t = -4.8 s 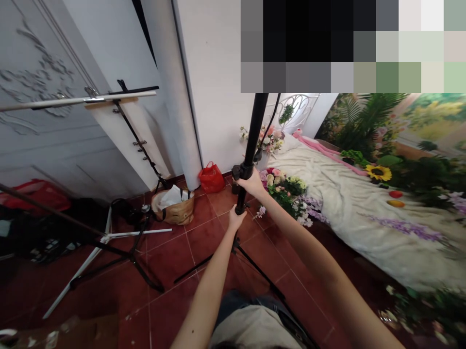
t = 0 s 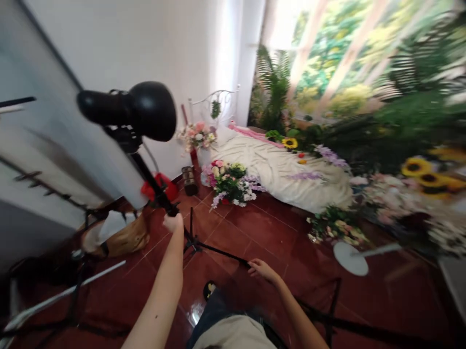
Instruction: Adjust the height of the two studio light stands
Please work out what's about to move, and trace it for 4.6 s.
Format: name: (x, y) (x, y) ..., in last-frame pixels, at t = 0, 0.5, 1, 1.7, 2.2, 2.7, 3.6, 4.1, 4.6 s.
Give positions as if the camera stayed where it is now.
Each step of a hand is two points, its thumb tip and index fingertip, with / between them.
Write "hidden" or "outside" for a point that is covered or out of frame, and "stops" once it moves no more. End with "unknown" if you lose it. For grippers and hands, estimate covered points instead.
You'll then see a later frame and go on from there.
left hand: (181, 217)/(177, 216) (303, 252)/(299, 252) outside outside outside outside outside outside unknown
right hand: (250, 264)/(250, 266) (405, 343)/(387, 334) outside outside outside unknown

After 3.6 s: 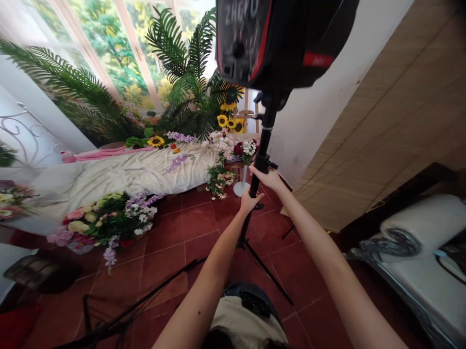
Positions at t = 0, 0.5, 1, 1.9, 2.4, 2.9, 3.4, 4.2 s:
black light stand with red-striped LED light: (257, 176) (255, 185) (256, 186) (256, 185) (255, 186) (255, 196) (255, 196) hidden
right hand: (251, 167)/(252, 165) (249, 188)/(252, 182) (249, 188)/(252, 184) (262, 219)/(257, 210) (261, 212)/(261, 205) (261, 210)/(263, 204) (194, 248)/(196, 243) outside

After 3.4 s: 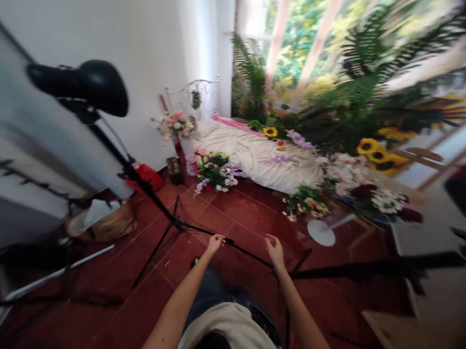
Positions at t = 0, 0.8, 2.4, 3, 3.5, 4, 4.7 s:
black light stand with dome lamp: (142, 184) (142, 184) (143, 177) (142, 178) (140, 177) (141, 174) (128, 152)
left hand: (225, 236)/(224, 239) (137, 205)/(136, 204) (146, 188)/(144, 187) (145, 188)/(145, 184) (145, 184)/(144, 184) (142, 183)/(142, 186) (134, 184)/(134, 181)
right hand: (267, 239)/(268, 237) (169, 202)/(170, 205) (144, 183)/(143, 183) (140, 175)/(144, 181) (131, 184)/(130, 179) (127, 183)/(129, 182) (86, 144)/(97, 148)

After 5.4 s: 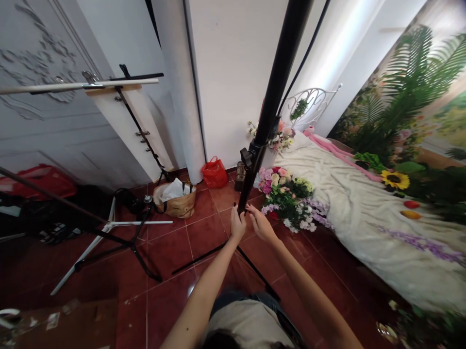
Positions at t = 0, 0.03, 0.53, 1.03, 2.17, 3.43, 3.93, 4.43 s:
black light stand with dome lamp: (251, 173) (251, 173) (251, 175) (252, 177) (252, 179) (252, 181) (364, 304) hidden
left hand: (242, 212)/(241, 206) (242, 212)/(242, 206) (242, 213)/(241, 207) (243, 213)/(241, 207) (243, 213)/(241, 207) (253, 212)/(246, 208) unknown
right hand: (252, 216)/(246, 209) (251, 215)/(246, 207) (251, 201)/(248, 200) (242, 199)/(246, 204) (253, 207)/(248, 210) (307, 277)/(304, 281) outside unknown

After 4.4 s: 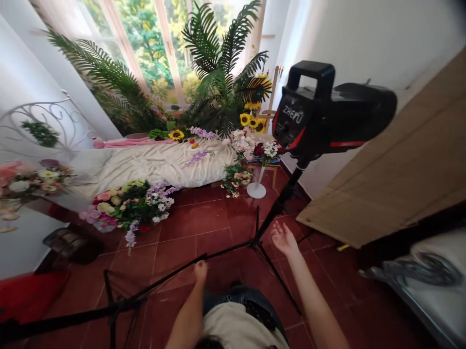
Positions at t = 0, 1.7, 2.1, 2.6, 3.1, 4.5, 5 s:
black light stand with red-striped LED light: (284, 197) (289, 188) (290, 185) (300, 170) (305, 160) (302, 163) (302, 163)
right hand: (281, 224)/(277, 224) (280, 198)/(281, 198) (283, 194)/(284, 191) (300, 162)/(301, 159) (312, 141)/(310, 140) (292, 209)/(290, 217) (293, 211)/(297, 215)

